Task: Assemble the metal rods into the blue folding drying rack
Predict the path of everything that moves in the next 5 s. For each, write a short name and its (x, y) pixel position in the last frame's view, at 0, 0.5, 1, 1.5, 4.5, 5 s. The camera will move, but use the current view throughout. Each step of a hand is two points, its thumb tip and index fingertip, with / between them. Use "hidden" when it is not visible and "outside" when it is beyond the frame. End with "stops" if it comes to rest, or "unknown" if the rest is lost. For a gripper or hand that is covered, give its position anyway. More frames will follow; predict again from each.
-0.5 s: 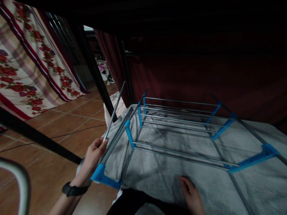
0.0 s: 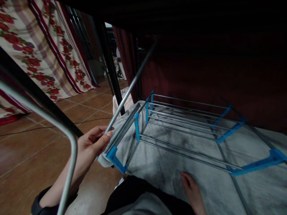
gray metal rod: (130, 89) (207, 125) (176, 165) (177, 167) (181, 167) (176, 162)
left hand: (115, 133)/(113, 131) (160, 168)/(158, 169) (163, 167)/(167, 166) (158, 166)/(161, 165) (159, 161)/(161, 161) (155, 159)/(157, 154)
right hand: (183, 177)/(180, 176) (184, 176)/(180, 175) (201, 172)/(199, 169) (215, 172)/(213, 169) unknown

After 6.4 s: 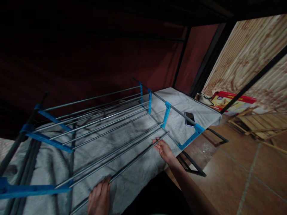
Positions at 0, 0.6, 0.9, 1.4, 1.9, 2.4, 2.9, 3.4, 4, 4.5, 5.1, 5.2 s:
gray metal rod: (130, 164) (133, 162) (135, 161) (137, 158) (138, 157) (138, 158) (137, 159) (137, 158) (138, 158) (137, 158) (130, 161) (130, 161)
left hand: (107, 187)/(110, 179) (113, 183)/(117, 175) (118, 179)/(122, 171) (117, 177)/(123, 168) (118, 177)/(123, 168) (119, 175)/(122, 169) (118, 175)/(121, 171) (119, 173)/(121, 170) (118, 174)/(120, 171) (117, 175)/(121, 171) (115, 175)/(118, 170) (115, 175)/(117, 170)

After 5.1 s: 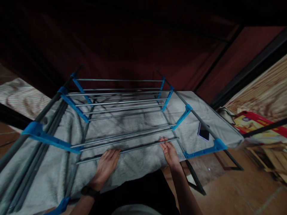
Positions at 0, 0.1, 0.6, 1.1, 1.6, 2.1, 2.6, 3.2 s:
gray metal rod: (134, 149) (134, 149) (130, 152) (129, 153) (126, 155) (120, 152) (110, 127) (109, 136)
left hand: (118, 155)/(120, 152) (117, 155)/(120, 152) (112, 160)/(118, 155) (113, 161)/(121, 154) (111, 162)/(120, 155) (115, 171)/(127, 163) (118, 166)/(126, 159) (121, 155)/(124, 149)
right hand: (165, 141)/(166, 140) (165, 141)/(165, 140) (167, 141)/(168, 141) (162, 144)/(160, 147) (153, 152)/(147, 145) (155, 148)/(150, 144) (154, 142)/(151, 139) (152, 144)/(149, 141)

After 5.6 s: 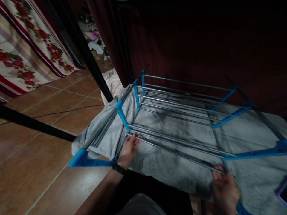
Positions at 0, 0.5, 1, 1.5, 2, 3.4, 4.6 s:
left hand: (136, 134)/(135, 136) (136, 134)/(135, 137) (139, 135)/(136, 138) (138, 134)/(135, 138) (139, 137)/(137, 137) (153, 149)/(153, 145) (154, 151)/(155, 147)

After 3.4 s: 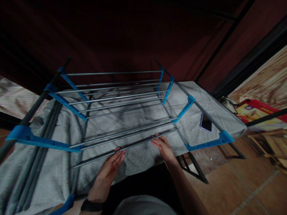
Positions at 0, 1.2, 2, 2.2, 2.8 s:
gray metal rod: (134, 145) (132, 146) (123, 149) (118, 150) (97, 132)
left hand: (119, 154)/(118, 149) (121, 154)/(121, 150) (124, 152)/(126, 147) (120, 151)/(123, 144) (117, 137)/(117, 121)
right hand: (156, 138)/(157, 138) (156, 138)/(157, 140) (156, 138)/(158, 141) (154, 139)/(154, 141) (143, 137)/(142, 141)

